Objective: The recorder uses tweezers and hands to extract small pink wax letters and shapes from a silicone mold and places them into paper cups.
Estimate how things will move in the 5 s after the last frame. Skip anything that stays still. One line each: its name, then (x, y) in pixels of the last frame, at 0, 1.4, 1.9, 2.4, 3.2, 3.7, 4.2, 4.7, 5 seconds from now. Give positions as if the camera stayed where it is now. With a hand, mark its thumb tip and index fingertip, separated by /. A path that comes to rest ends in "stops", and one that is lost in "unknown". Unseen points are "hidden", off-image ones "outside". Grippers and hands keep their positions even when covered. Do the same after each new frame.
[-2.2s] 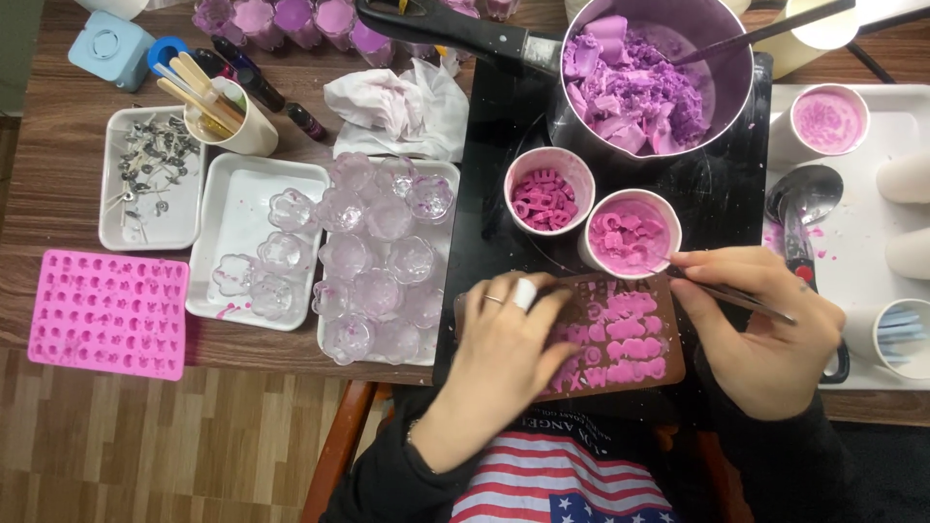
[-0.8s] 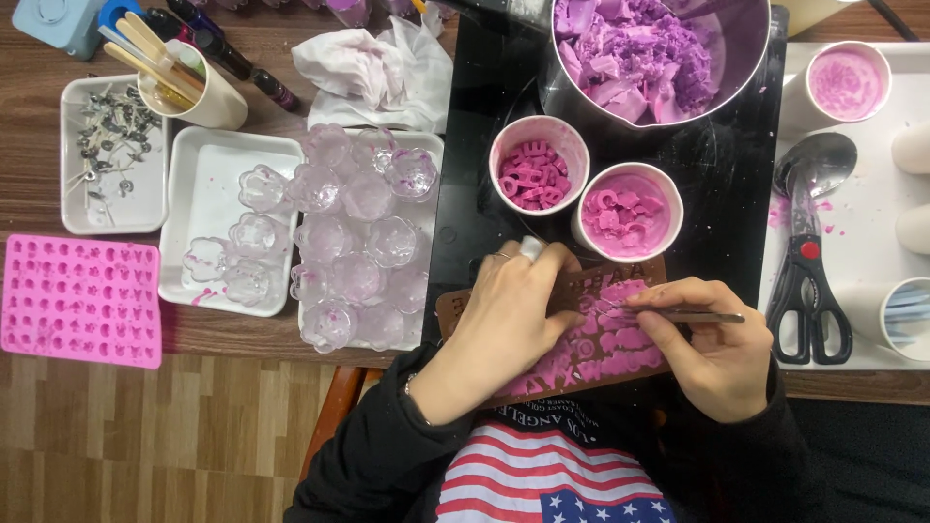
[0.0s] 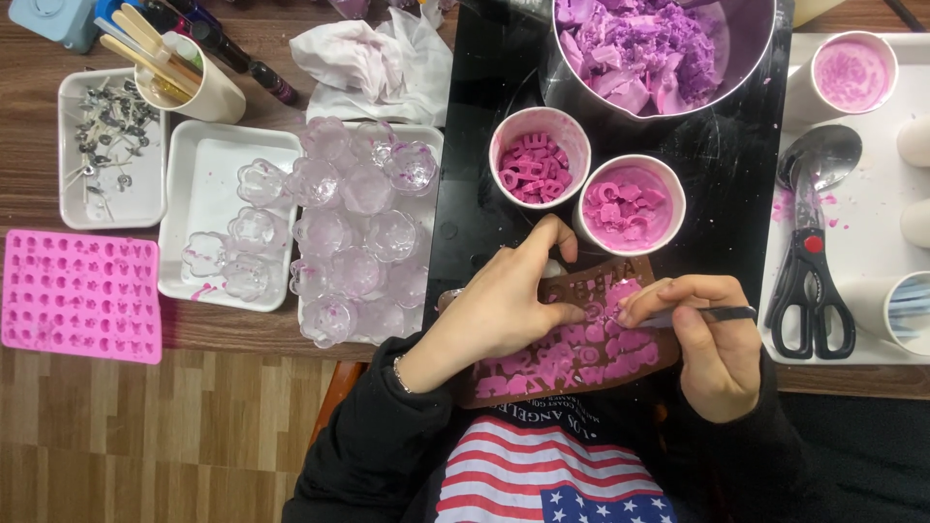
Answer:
metal tweezers: (697, 315) (640, 322) (631, 322) (631, 333) (613, 335) (614, 335) (609, 326) stops
left hand: (585, 316)/(565, 255) (580, 309)/(560, 250) (582, 314)/(561, 252) (575, 305)/(558, 251) (574, 304)/(559, 248) (574, 304)/(559, 249) (568, 300)/(559, 244) stops
right hand: (687, 304)/(668, 289) (595, 330)/(600, 291) (593, 328)/(598, 289) (589, 326)/(600, 285) (582, 325)/(592, 287) (585, 319)/(593, 289) (589, 315)/(595, 293) stops

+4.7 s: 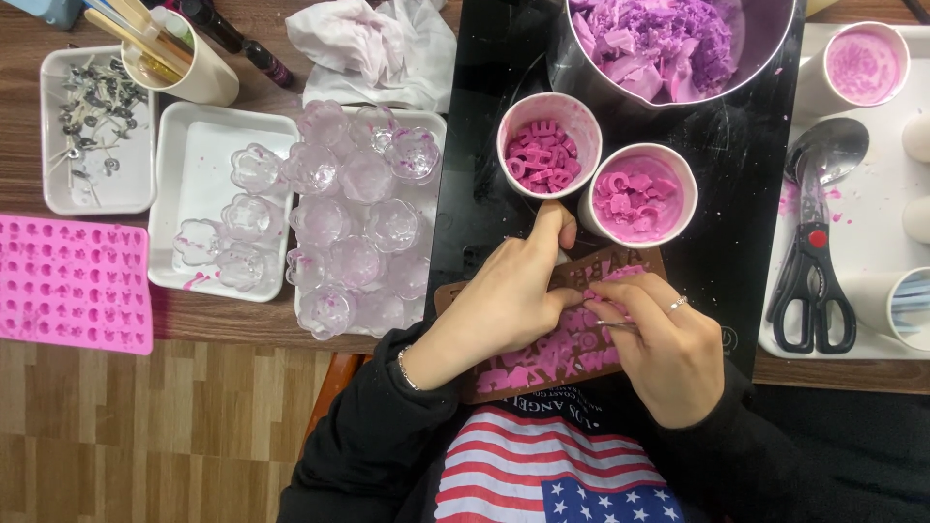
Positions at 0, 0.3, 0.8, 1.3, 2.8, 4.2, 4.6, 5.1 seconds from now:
metal tweezers: (616, 323) (616, 322) (610, 316) (644, 307) (728, 252) (615, 338) (599, 337) (525, 354)
brown silicone alphabet mold: (559, 327) (559, 328) (559, 327) (562, 329) (582, 329) (558, 333) (539, 343) (522, 348)
small pink wax letter: (591, 295) (588, 300) (584, 297) hidden (656, 210) hidden hidden hidden
left hand: (580, 294)/(567, 235) (576, 292)/(566, 234) (571, 287)/(570, 236) (565, 283)/(565, 263) (618, 226)/(652, 193) (543, 389)/(554, 292) (528, 369)/(523, 317) (408, 366)/(397, 334)
right hand: (592, 305)/(601, 288) (597, 308)/(599, 290) (594, 307)/(593, 284) (605, 304)/(609, 283) (674, 228)/(678, 198) (595, 338)/(576, 311) (570, 337)/(559, 307) (494, 350)/(482, 319)

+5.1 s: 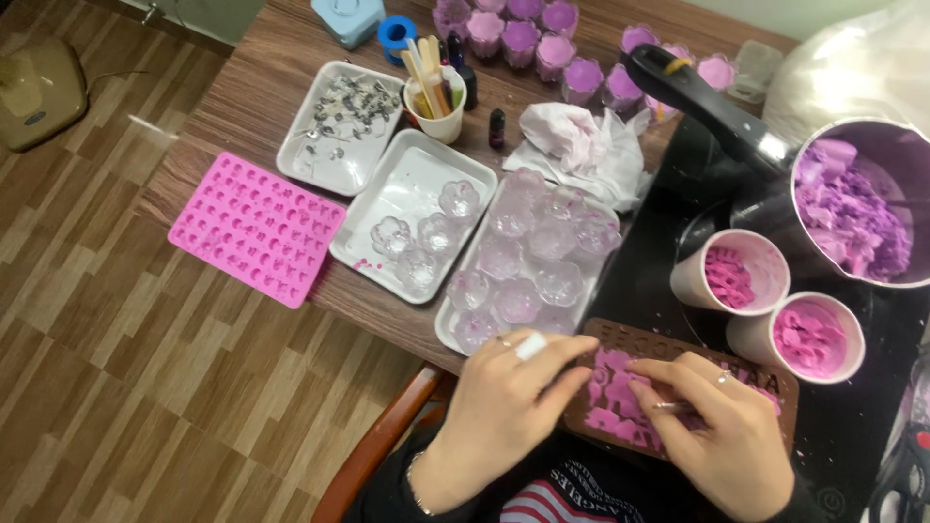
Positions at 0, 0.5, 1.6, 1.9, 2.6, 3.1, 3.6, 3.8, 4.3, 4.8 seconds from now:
metal tweezers: (668, 405) (517, 297) (488, 242) (554, 272) (551, 297) (515, 232) (474, 201) (475, 204) (485, 205) (598, 277)
clear flower-shaped cup: (416, 269) (426, 281) (444, 275) (478, 285) (490, 280) (488, 289) stops
clear flower-shaped cup: (437, 232) (437, 232) (474, 235) (539, 263) (540, 291) (548, 305) (548, 305) (548, 305) (548, 305) hidden
clear flower-shaped cup: (389, 235) (389, 235) (389, 235) (389, 235) (389, 235) (389, 235) (417, 233) (417, 232) (428, 233) (531, 299)
clear flower-shaped cup: (459, 199) (459, 199) (459, 199) (459, 199) (459, 199) (459, 199) (487, 192) (489, 195) (490, 195) (600, 268)
left hand: (586, 373)/(588, 344) (434, 305)/(405, 265) (460, 288)/(411, 239) (483, 305)/(455, 244) (503, 301)/(477, 240) (455, 270)/(424, 229) (436, 253)/(395, 200) (435, 249)/(394, 198) (449, 255)/(405, 192) (543, 327)/(522, 246)
right hand: (636, 393)/(634, 363) (506, 309)/(491, 271) (481, 266)/(468, 210) (538, 304)/(527, 232) (543, 319)/(540, 257) (496, 251)/(500, 196) (482, 225)/(473, 179) (486, 226)/(481, 187) (481, 227)/(491, 169) (590, 303)/(597, 238)

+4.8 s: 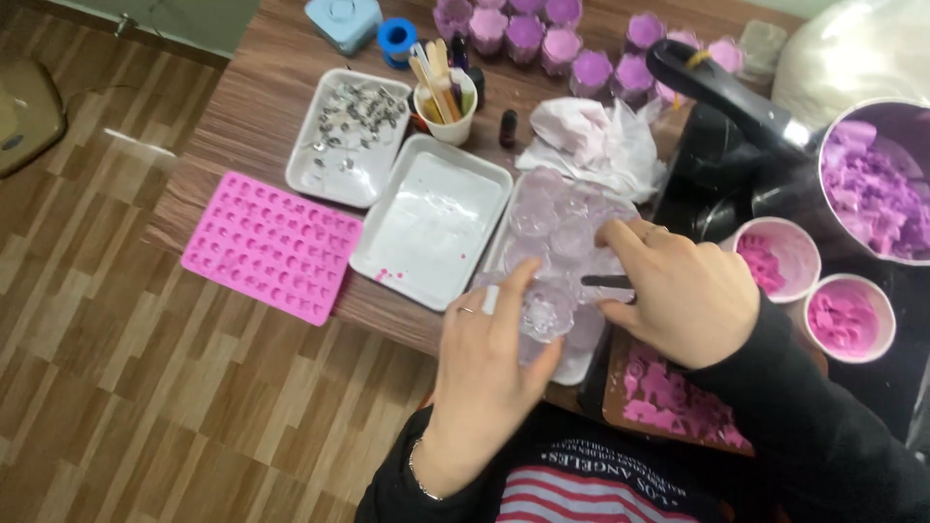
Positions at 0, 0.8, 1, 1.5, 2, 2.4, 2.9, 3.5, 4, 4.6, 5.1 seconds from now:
metal tweezers: (607, 280) (593, 279) (597, 282) (577, 269) (507, 202) (500, 176) (507, 172) (528, 174) (785, 302) outside outside
white tray with pink wax drips: (432, 222) (432, 222) (432, 222) (432, 222) (434, 231) (435, 229) (441, 231) (444, 240) (592, 278) (872, 426) (841, 462)
clear flower-shaped cup: (545, 309) (564, 309) stops
clear flower-shaped cup: (610, 272) (596, 273) (598, 273) (580, 264) hidden hidden hidden hidden hidden hidden hidden
left hand: (558, 337)/(533, 257) (553, 375)/(566, 323) (565, 378)/(564, 322) (448, 297)/(422, 277) (430, 310)/(403, 290) (427, 296)/(411, 289) (423, 297)/(414, 285) (399, 320)/(390, 296) (474, 364)/(457, 315) (744, 453)/(718, 363) (742, 478)/(735, 396)
right hand: (601, 307)/(604, 240) (588, 301)/(595, 247) (591, 305)/(591, 243) (569, 288)/(556, 231) (509, 212)/(508, 199) (502, 188)/(501, 169) (512, 182)/(505, 159) (534, 180)/(521, 159) (760, 302)/(762, 255) outside outside

